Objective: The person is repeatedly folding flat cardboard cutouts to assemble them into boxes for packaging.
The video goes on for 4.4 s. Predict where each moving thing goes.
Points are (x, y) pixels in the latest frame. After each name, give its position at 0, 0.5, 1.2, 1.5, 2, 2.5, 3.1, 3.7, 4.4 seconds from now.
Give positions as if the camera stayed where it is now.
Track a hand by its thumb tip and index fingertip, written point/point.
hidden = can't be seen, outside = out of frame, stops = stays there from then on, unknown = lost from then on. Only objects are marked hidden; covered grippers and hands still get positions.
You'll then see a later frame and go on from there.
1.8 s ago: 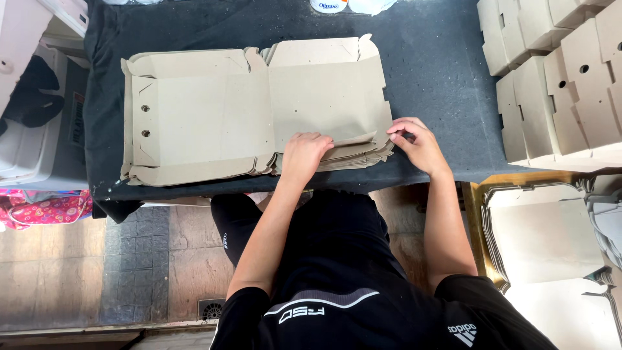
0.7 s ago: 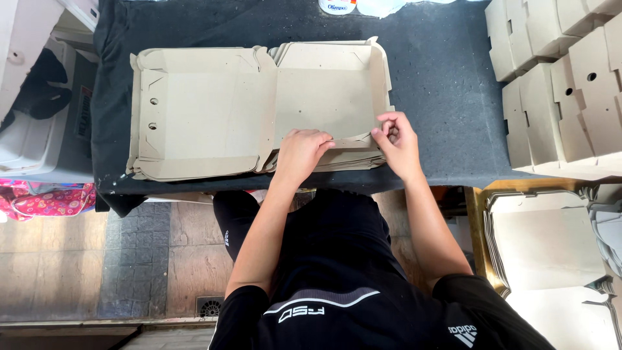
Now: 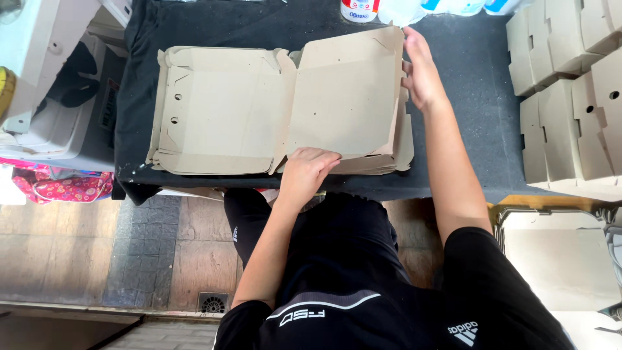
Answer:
brown cardboard pizza box: (284, 107) (282, 110) (279, 106) (278, 103) (279, 104) (277, 93) (281, 106) (280, 101) (296, 107)
left hand: (337, 160)/(336, 161) (333, 167)/(338, 162) (312, 164)/(319, 155) (298, 159)/(300, 154) (265, 171)/(258, 157) (243, 154)/(243, 148) (261, 148)/(261, 140) (283, 157)/(283, 143) (248, 170)/(226, 168)
right hand: (412, 37)/(403, 29) (380, 17)/(374, 29) (380, 18)/(377, 19) (376, 62)/(370, 65) (303, 150)/(298, 154) (295, 132)/(295, 124) (290, 120)/(300, 117) (295, 135)/(310, 122) (327, 144)/(323, 142)

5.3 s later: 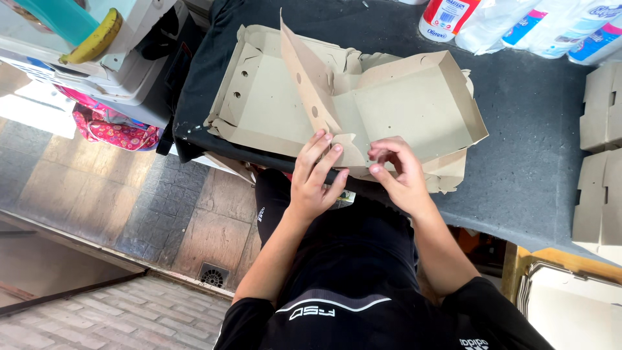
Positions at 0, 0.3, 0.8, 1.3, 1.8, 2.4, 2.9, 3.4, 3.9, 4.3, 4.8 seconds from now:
brown cardboard pizza box: (364, 107) (367, 106) (386, 104) (389, 103) (395, 112) (396, 119) (398, 124) (401, 124) (427, 111) (436, 93) (429, 104)
left hand: (347, 168)/(340, 147) (356, 168)/(354, 149) (363, 168)/(366, 151) (367, 174)/(373, 162) (377, 198)/(384, 194) (385, 223)/(393, 217) (382, 219)/(389, 214) (378, 218)/(387, 213) (387, 213)/(365, 206) (346, 166)/(325, 154) (343, 166)/(335, 147)
right hand: (371, 166)/(372, 143) (367, 168)/(374, 145) (375, 170)/(386, 149) (385, 162)/(380, 145) (418, 59)/(417, 38) (429, 53)/(415, 10) (401, 76)/(399, 64) (394, 78)/(394, 66) (413, 69)/(410, 65) (350, 138)/(351, 122) (367, 140)/(361, 122)

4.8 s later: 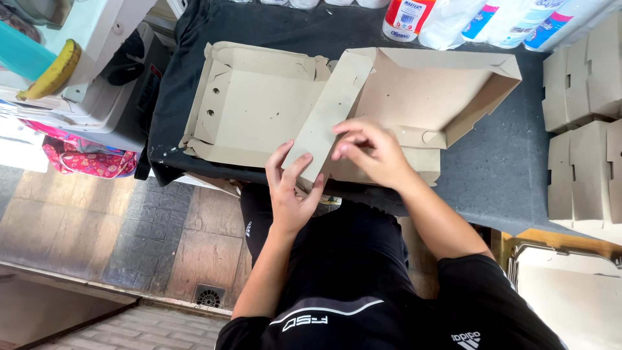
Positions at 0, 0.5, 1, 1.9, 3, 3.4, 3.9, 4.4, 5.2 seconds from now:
brown cardboard pizza box: (394, 105) (392, 112) (391, 114) (400, 116) (396, 108) (383, 109) (384, 105) (382, 95) (386, 90)
left hand: (320, 173)/(309, 155) (309, 189)/(305, 174) (308, 191)/(306, 176) (346, 188)/(339, 177) (327, 184)/(294, 154) (311, 172)/(274, 142) (342, 164)/(320, 132) (352, 148)/(343, 121) (358, 154)/(347, 127)
right hand: (339, 146)/(331, 129) (384, 78)/(384, 60) (398, 71)/(376, 66) (373, 84)/(375, 74) (514, 106)/(524, 95) (491, 115)/(489, 98) (424, 154)/(433, 121) (377, 164)/(394, 129) (369, 164)/(392, 139)

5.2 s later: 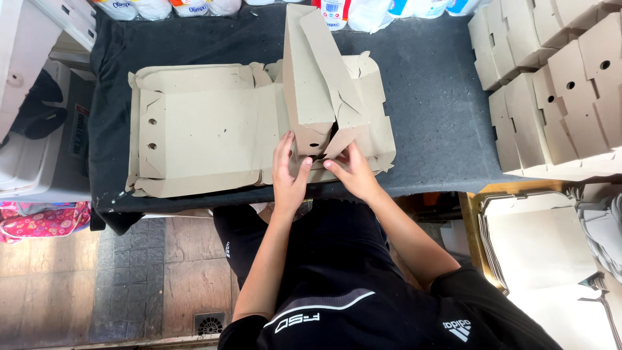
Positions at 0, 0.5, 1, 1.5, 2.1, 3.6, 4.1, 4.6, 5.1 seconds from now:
brown cardboard pizza box: (321, 87) (327, 81) (326, 82) (387, 78) outside outside outside outside hidden
left hand: (309, 158)/(292, 133) (324, 156)/(319, 130) (333, 152)/(296, 129) (352, 144)/(322, 123) (458, 166)/(451, 119) (377, 177)/(384, 159) (352, 162)/(352, 158) (349, 150)/(348, 152) (348, 153)/(351, 153)
right hand: (325, 162)/(341, 132) (338, 152)/(357, 117) (339, 168)/(339, 140) (392, 158)/(402, 143) (599, 174)/outside outside (449, 134)/(446, 129) (393, 139)/(395, 125) (366, 152)/(380, 128)

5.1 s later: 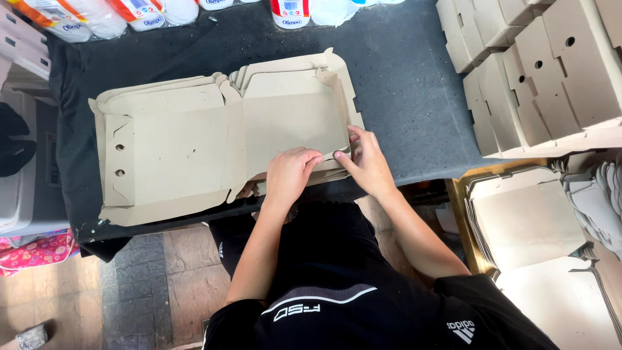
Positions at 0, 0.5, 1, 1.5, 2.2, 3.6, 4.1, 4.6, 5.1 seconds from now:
brown cardboard pizza box: (233, 141) (229, 151) (222, 155) (220, 156) (225, 155) (264, 133) (277, 138) (286, 129) (295, 131)
left hand: (318, 159)/(321, 158) (312, 186)/(315, 185) (307, 201)/(308, 199) (308, 202)/(308, 200) (310, 203)/(311, 200) (292, 189)/(295, 185) (309, 191)/(313, 188) (314, 187)/(321, 183) (322, 189)/(329, 185)
right hand: (338, 155)/(350, 128) (340, 93)/(350, 82) (333, 99)/(334, 96) (348, 87)/(343, 79) (336, 81)/(331, 84) (380, 78)/(376, 82) (375, 86)/(377, 86) (406, 69)/(397, 73) (399, 82)/(399, 80)

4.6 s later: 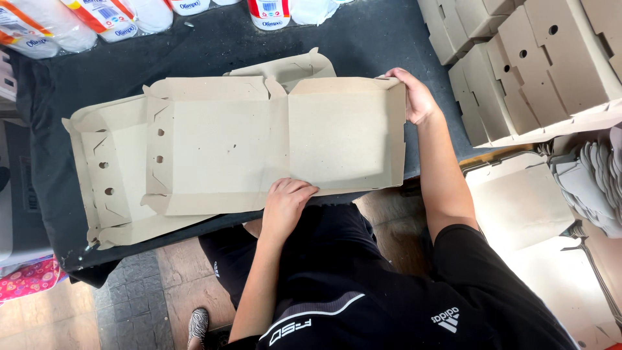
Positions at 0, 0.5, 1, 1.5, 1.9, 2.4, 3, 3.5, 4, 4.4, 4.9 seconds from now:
brown cardboard pizza box: (277, 139) (286, 141) (298, 134) (316, 124) (320, 119) (323, 121) (335, 122) (337, 114) (340, 114) (334, 112) (337, 109)
left hand: (310, 196)/(316, 191) (318, 197)/(325, 192) (332, 184)/(336, 181) (356, 168)/(361, 161) (312, 191)/(313, 169) (308, 174)/(308, 169) (320, 164)/(320, 161) (332, 163)/(332, 164) (321, 174)/(329, 168) (275, 186)/(250, 183) (294, 189)/(263, 174)
right hand: (392, 69)/(383, 74) (386, 82)/(386, 80) (422, 72)/(399, 77) (377, 158)/(372, 144) (383, 148)/(380, 133) (364, 145)/(362, 128) (365, 141)/(356, 131) (350, 157)/(353, 137) (357, 150)/(360, 133) (358, 151)/(363, 135) (364, 148)/(365, 137)

